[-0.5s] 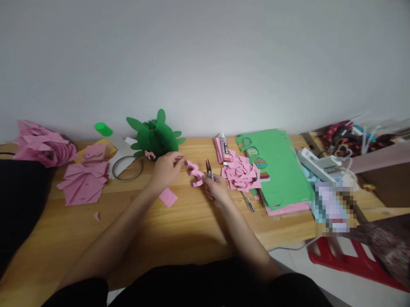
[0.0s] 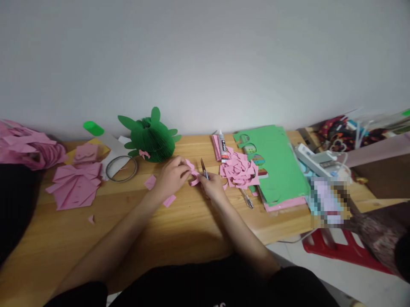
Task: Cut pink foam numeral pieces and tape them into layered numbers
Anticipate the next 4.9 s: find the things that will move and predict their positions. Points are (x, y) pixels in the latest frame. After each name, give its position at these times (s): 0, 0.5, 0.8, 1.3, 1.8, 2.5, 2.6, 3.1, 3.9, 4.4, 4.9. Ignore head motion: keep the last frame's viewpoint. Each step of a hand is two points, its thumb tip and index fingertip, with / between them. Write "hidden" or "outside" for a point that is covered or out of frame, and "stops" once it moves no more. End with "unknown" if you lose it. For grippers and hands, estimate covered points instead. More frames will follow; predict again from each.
black thread snips: (204, 171) (214, 177) (170, 192) (171, 185) (230, 214) hidden hidden hidden (252, 185) (267, 185) (269, 183)
pink rectangle with drawn numeral outline: (160, 192) (165, 200) (153, 196) (148, 208) hidden hidden hidden hidden hidden hidden hidden
left hand: (189, 171)/(193, 172) (171, 176)/(172, 176) (157, 195)/(154, 184) (156, 182)/(154, 175) (138, 237)/(117, 218) unknown
right hand: (195, 172)/(197, 181) (204, 179)/(208, 184) (164, 203)/(172, 194) (167, 198)/(171, 186) (194, 233)/(205, 222) unknown

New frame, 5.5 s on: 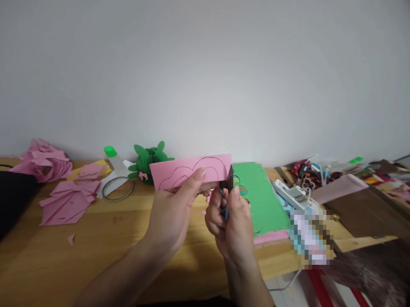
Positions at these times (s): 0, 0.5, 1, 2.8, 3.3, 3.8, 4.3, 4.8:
pink rectangle with drawn numeral outline: (192, 172) (192, 171) (192, 168) hidden hidden hidden (190, 164) (191, 164)
left hand: (209, 167)/(210, 174) (209, 168)/(207, 173) (206, 167)/(205, 185) unknown
right hand: (234, 184)/(217, 208) (235, 185)/(218, 209) (232, 186)/(217, 211) (234, 186)/(224, 212) (233, 187)/(225, 215) (231, 190)/(224, 218) stops

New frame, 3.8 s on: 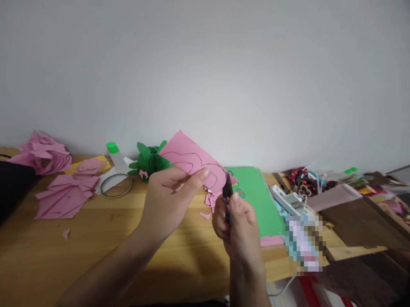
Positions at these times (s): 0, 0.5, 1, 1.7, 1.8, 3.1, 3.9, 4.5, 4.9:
pink rectangle with drawn numeral outline: hidden (195, 164) (196, 164) (195, 164) (195, 164) (197, 161) (200, 163) (202, 168) (206, 167)

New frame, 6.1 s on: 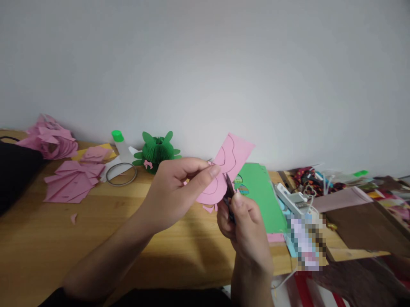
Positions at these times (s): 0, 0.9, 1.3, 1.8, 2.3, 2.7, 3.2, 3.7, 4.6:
black thread snips: (229, 193) (230, 193) (228, 194) (227, 195) (223, 202) (229, 199) (231, 186) (234, 208) (232, 207)
pink rectangle with drawn numeral outline: (224, 169) (227, 169) (230, 171) (230, 172) (217, 183) (215, 180) (226, 185) (227, 181) (225, 177)
left hand: (216, 168)/(213, 196) (218, 176)/(208, 199) (218, 174)/(206, 198) (214, 173)/(209, 196) (213, 173)/(209, 187) (212, 174)/(208, 181) (226, 186)/(223, 186) (231, 187)/(227, 197) (230, 182)/(223, 182)
right hand: (235, 193)/(225, 220) (234, 193)/(225, 221) (233, 195)/(224, 223) (233, 194)/(226, 225) (227, 202)/(233, 232) (233, 198)/(229, 228) (230, 194)/(224, 216) (233, 190)/(222, 213) (234, 194)/(226, 217)

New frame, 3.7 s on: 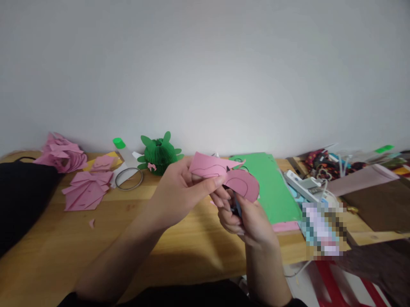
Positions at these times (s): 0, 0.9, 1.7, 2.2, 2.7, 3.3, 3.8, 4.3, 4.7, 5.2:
black thread snips: (235, 201) (234, 201) (233, 199) (231, 199) (233, 200) (229, 178) (229, 178) (229, 182) (230, 185) (229, 186)
pink rectangle with drawn numeral outline: (224, 175) (222, 172) (221, 171) (222, 171) (224, 173) (222, 179) (222, 182) (221, 186) (221, 190) (220, 191)
left hand: (229, 180)/(225, 191) (228, 175)/(221, 177) (229, 176)/(221, 177) (228, 176)/(220, 183) (225, 177)/(225, 186) (219, 177)/(217, 192) (219, 179)/(218, 195) (220, 181)/(225, 192) (220, 185)/(221, 199) (219, 185)/(222, 197)
right hand: (232, 183)/(225, 207) (233, 188)/(229, 211) (231, 187)/(228, 210) (231, 185)/(230, 212) (231, 187)/(229, 212) (224, 194)/(228, 214) (223, 196)/(231, 213) (225, 196)/(228, 214) (224, 196)/(220, 213) (228, 192)/(222, 218)

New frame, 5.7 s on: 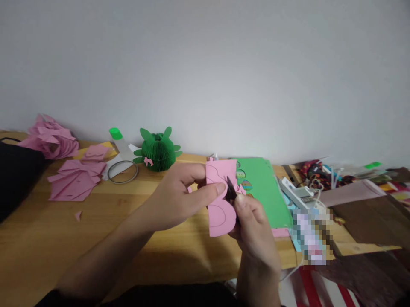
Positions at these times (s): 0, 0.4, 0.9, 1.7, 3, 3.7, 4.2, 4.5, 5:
pink rectangle with drawn numeral outline: (220, 196) (219, 198) (217, 198) (212, 204) (210, 206) (212, 206) (212, 209) stops
left hand: (220, 183)/(211, 203) (220, 185)/(211, 204) (219, 184)/(206, 203) (218, 190)/(200, 201) (219, 191)/(202, 202) (216, 184)/(197, 208) stops
right hand: (235, 195)/(230, 222) (236, 195)/(232, 225) (238, 197)/(233, 228) (235, 199)/(233, 229) (232, 199)/(233, 231) (232, 197)/(232, 229) (231, 194)/(232, 226) stops

